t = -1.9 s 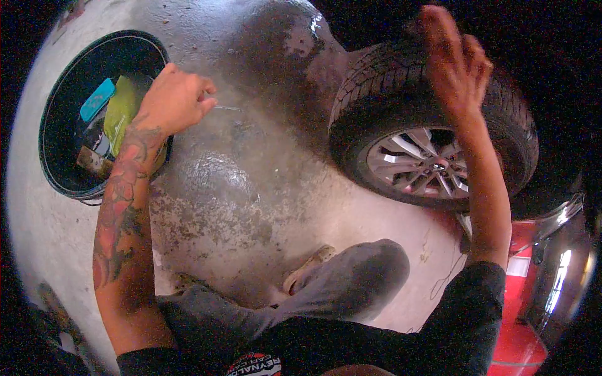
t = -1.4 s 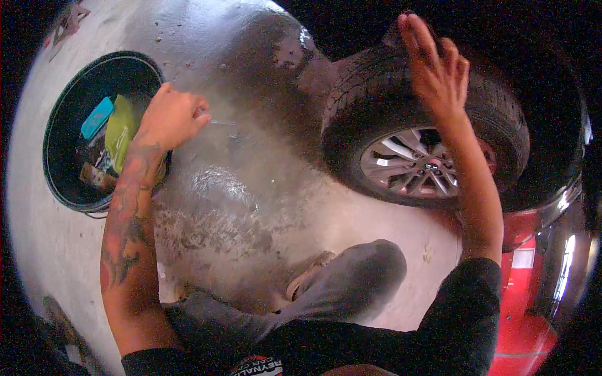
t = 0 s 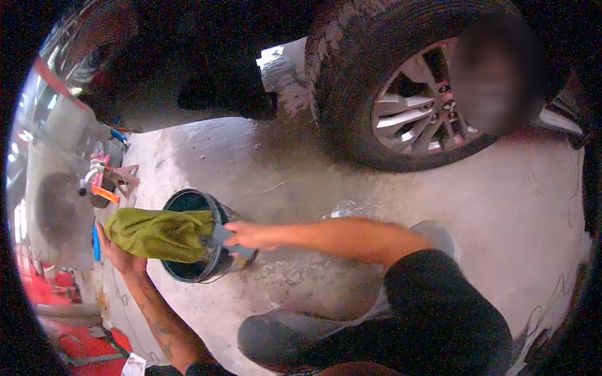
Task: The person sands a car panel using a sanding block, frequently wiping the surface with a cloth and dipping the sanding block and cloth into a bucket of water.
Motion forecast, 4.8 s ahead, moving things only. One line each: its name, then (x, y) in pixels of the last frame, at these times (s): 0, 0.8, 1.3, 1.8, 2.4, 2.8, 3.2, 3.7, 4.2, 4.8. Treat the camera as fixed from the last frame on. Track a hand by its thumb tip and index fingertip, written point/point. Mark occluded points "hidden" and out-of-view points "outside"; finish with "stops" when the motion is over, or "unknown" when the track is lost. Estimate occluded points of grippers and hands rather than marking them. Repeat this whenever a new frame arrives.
yellow-green cloth: (158, 234) (189, 218) (197, 34) (284, 169) (179, 206) (203, 205) (202, 199) (201, 201) (204, 211) (204, 215)
gray sanding block: (231, 241) (243, 217) (270, 194) (298, 181) (232, 106) (255, 109) (244, 52) (237, 39) (279, 103) (271, 112)
left hand: (103, 223)/(117, 208) (152, 209)/(162, 196) (200, 33)/(220, 11) (275, 152)/(267, 152) (186, 206)/(180, 200) (218, 205)/(198, 205) (216, 200)/(199, 200) (214, 202)/(197, 201) (212, 209)/(195, 211) (212, 212)/(196, 215)
right hand: (223, 243)/(218, 239) (240, 225)/(231, 221) (262, 192)/(257, 186) (288, 164)/(280, 162) (255, 110)/(224, 102) (278, 98)/(248, 99) (280, 51)/(234, 65) (272, 13)/(224, 52) (297, 91)/(271, 102) (286, 102)/(264, 112)

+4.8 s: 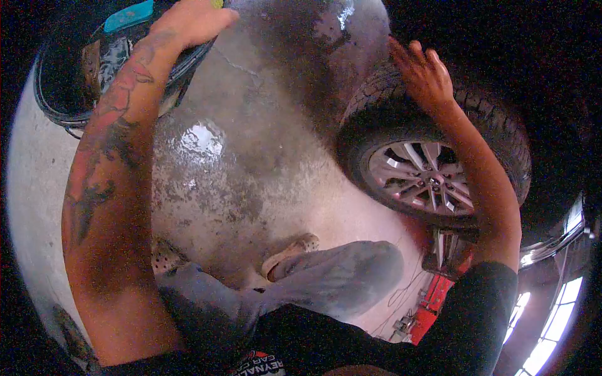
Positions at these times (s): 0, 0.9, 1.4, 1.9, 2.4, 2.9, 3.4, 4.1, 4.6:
yellow-green cloth: (217, 4) outside (198, 1) stops
gray sanding block: (397, 51) (405, 44) (471, 40) (539, 75) (565, 100) (562, 108) (570, 96) (572, 110) (548, 99)
left hand: (232, 15)/outside (219, 13)/outside (214, 20)/outside stops
right hand: (417, 67)/(397, 44) (422, 66)/(400, 32) (485, 73)/(488, 35) (532, 95)/(549, 69) unknown

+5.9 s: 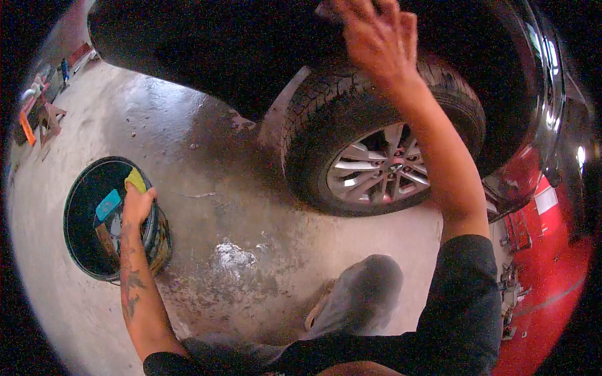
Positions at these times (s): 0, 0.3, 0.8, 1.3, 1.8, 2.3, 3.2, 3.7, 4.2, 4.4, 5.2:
gray sanding block: (331, 10) (330, 11) (329, 13) (264, 87) (249, 113) (267, 83) (275, 76) (282, 67) (266, 126) (278, 103) (337, 37)
right hand: (358, 27)/outside (361, 25)/outside (363, 27)/outside (289, 94)/(254, 82) (265, 116)/(244, 107) (298, 84)/(259, 74) (301, 84)/(271, 65) (313, 75)/(280, 55) (290, 126)/(265, 119) (305, 108)/(271, 98) (343, 49)/(340, 20)

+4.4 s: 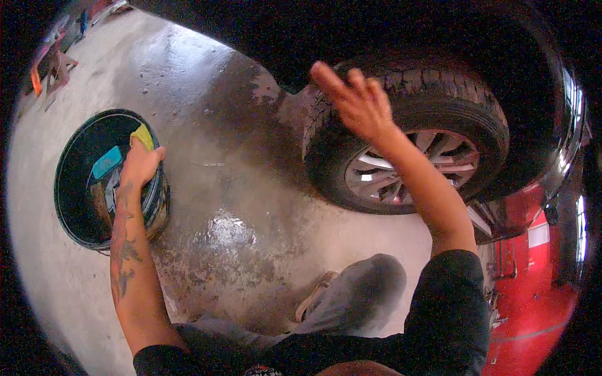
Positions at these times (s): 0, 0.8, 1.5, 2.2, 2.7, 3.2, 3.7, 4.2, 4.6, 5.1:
yellow-green cloth: (142, 136) (151, 137) (156, 134) (148, 142) (149, 144) (139, 147) (149, 145) stops
gray sanding block: (320, 81) (401, 30) (366, 51) (403, 29) (376, 48) (305, 93) (304, 94) (289, 111) (293, 101) (316, 72)
left hand: (159, 149)/(130, 136) (168, 147)/(144, 135) (171, 145)/(149, 132) (164, 150)/(151, 141) (164, 151)/(154, 143) (156, 153)/(145, 150) (166, 151)/(157, 147) (160, 153)/(151, 149) (160, 154)/(151, 151) (164, 156)/(154, 152)
right hand: (347, 93)/(315, 74) (403, 43)/(409, 14) (363, 66)/(374, 43) (391, 28)/(410, 25) (367, 46)/(385, 41) (294, 100)/(312, 89) (293, 105)/(310, 90) (283, 115)/(293, 107) (282, 108)/(299, 97) (296, 84)/(328, 71)

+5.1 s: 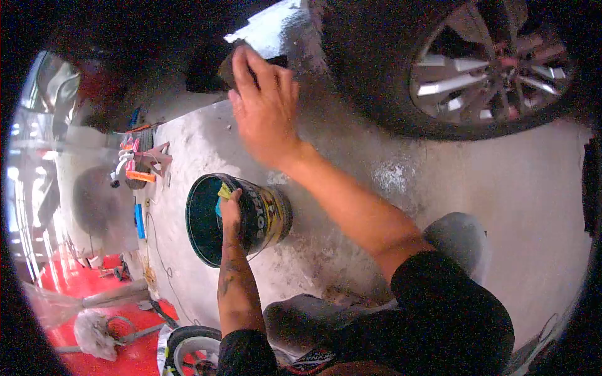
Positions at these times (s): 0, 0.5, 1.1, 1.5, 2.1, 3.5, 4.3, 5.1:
yellow-green cloth: (225, 192) (228, 190) (228, 187) (213, 193) (171, 8) (224, 179) (223, 171) (219, 168)
gray sanding block: (236, 68) (158, 1) (133, 9) (311, 160) (331, 161) (327, 167) (334, 152) (325, 111)
left hand: (240, 189)/(235, 187) (241, 188)/(231, 188) (240, 186)/(231, 183) (203, 179)/(208, 179) (167, 29)/(158, 10) (227, 180)/(213, 175) (229, 171)/(215, 167) (226, 166)/(214, 167)
right hand: (238, 97)/(241, 54) (172, 33)/outside outside/(105, 14) (318, 173)/(300, 151) (326, 179)/(317, 157) (313, 160)/(311, 151) (318, 133)/(325, 139) (311, 127)/(310, 89)

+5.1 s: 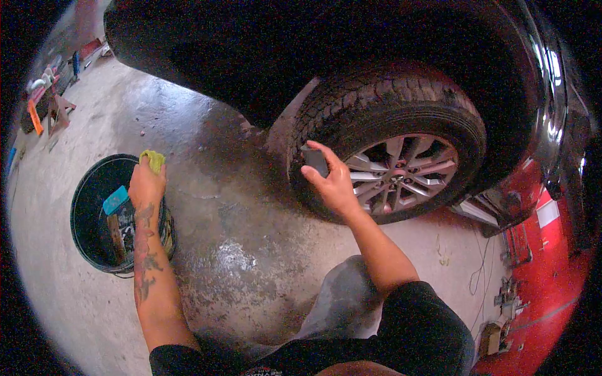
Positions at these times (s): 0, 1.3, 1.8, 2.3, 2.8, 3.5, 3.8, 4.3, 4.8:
gray sanding block: (315, 161) (369, 44) (368, 35) (358, 17) (361, 17) (359, 14) (379, 53) (348, 55) (351, 31)
right hand: (303, 166)/(309, 144) (362, 46)/(370, 25) (359, 35)/(369, 17) (354, 13)/outside (361, 26)/(370, 5) (358, 20)/outside (376, 60)/(380, 40) (363, 67)/(350, 38) (360, 51)/(351, 11)

